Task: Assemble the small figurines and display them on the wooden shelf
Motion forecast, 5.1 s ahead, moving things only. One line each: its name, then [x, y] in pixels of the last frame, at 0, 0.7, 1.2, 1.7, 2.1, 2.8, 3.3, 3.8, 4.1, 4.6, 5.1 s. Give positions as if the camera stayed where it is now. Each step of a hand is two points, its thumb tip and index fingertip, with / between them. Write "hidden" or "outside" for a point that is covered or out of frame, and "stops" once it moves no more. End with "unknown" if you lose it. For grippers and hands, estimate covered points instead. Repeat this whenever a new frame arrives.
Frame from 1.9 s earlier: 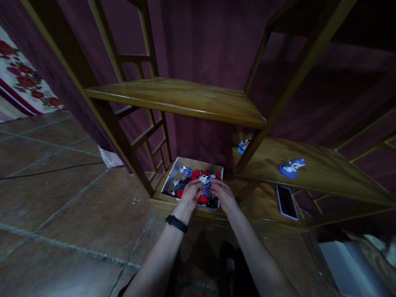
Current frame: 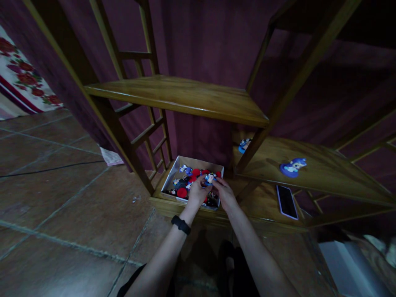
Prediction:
left hand: [212, 188]/[210, 177] [213, 189]/[210, 179] [209, 190]/[213, 179] [209, 191]/[212, 180] [206, 191]/[210, 179] [210, 184]/[212, 179] [210, 179]/[209, 183] [210, 180]/[209, 183] [210, 182]/[210, 181] [212, 183]/[210, 183] [212, 185]/[211, 183]

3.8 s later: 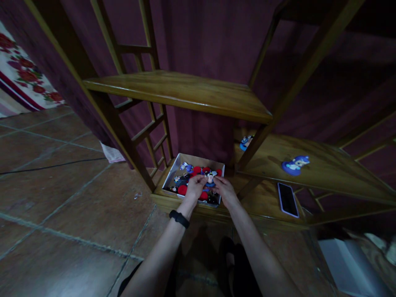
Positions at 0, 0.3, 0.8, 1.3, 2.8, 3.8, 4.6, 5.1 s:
small figurine with blue base: [210, 180] [211, 179] [210, 178] [210, 178] [209, 177] [205, 175] stops
left hand: [211, 178]/[210, 180] [211, 179]/[210, 179] [213, 180]/[211, 180] [213, 183]/[212, 180] [206, 179]/[204, 177] [200, 176]/[204, 175] stops
right hand: [213, 178]/[212, 178] [213, 178]/[213, 177] [212, 179]/[211, 177] [211, 181]/[210, 178] [214, 178]/[216, 178] [215, 179]/[213, 176] [213, 179]/[211, 175] [210, 182]/[209, 170]

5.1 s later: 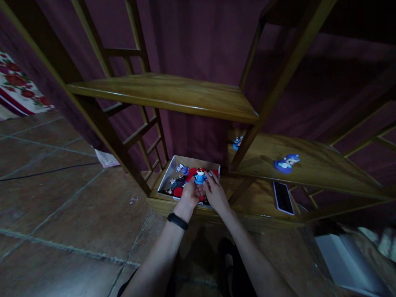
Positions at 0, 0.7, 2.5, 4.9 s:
small figurine with blue base: [200, 177] [201, 177] [207, 178] [209, 181]
left hand: [197, 177]/[201, 178] [199, 177]/[200, 175] [211, 187]/[207, 179] [201, 193]/[207, 176]
right hand: [205, 183]/[204, 171] [204, 181]/[204, 171] [211, 179]/[210, 175] [206, 185]/[206, 180]

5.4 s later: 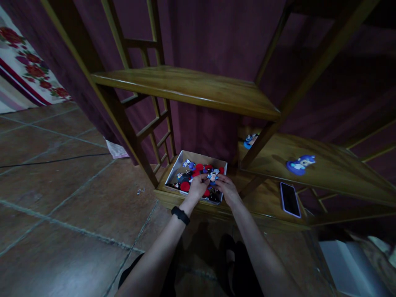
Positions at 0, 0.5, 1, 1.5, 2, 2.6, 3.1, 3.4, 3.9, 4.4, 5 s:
left hand: [211, 181]/[214, 178] [210, 180]/[208, 178] [209, 180]/[208, 177] [208, 178]/[207, 177] [208, 178]/[206, 176] [207, 177]/[206, 175] [207, 177]/[205, 175] [206, 178]/[205, 176] [207, 178]/[206, 175] [212, 181]/[210, 176] [211, 185]/[216, 171]

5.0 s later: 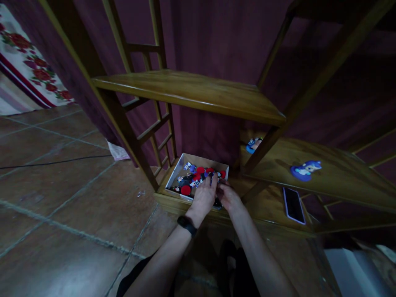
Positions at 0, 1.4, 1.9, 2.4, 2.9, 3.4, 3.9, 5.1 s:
left hand: [213, 190]/[217, 175] [215, 188]/[211, 172] [216, 186]/[213, 179] [217, 187]/[213, 178] [215, 188]/[214, 180] [213, 184]/[214, 181] [210, 180]/[210, 181] [211, 186]/[210, 181]

